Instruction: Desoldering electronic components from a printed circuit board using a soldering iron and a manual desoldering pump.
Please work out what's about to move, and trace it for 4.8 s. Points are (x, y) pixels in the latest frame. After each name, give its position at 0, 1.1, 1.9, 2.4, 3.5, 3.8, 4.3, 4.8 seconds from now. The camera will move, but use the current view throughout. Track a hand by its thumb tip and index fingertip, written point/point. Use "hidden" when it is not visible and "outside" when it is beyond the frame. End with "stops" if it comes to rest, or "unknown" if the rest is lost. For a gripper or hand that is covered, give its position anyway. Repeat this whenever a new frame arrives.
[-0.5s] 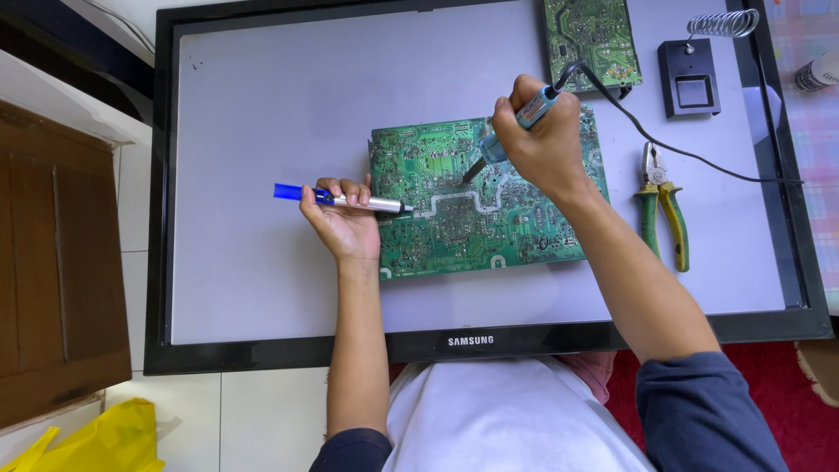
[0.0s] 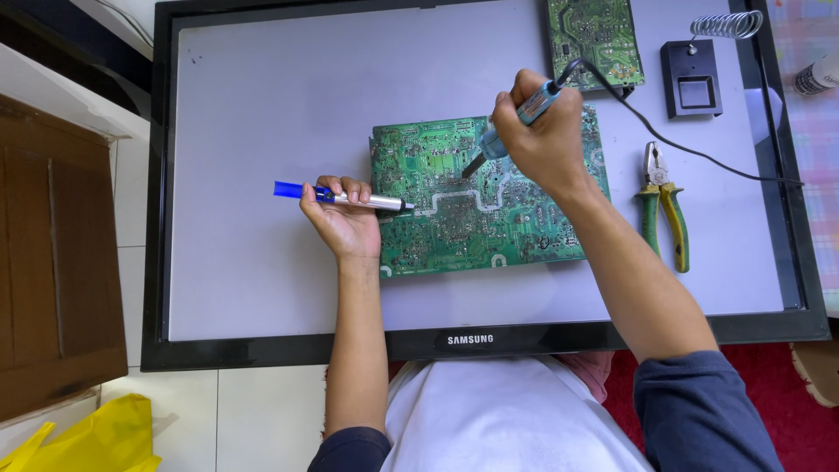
light blue soldering iron: (509, 131) (496, 130) (494, 139) (557, 127) (564, 144) (571, 154) (569, 175) (561, 189)
right hand: (500, 93)/(528, 125) (485, 98)/(511, 125) (484, 118)/(502, 140) (569, 98)/(584, 115) (571, 115)/(576, 138) (582, 125)/(594, 149) (590, 140)/(597, 169) (580, 157)/(581, 190)

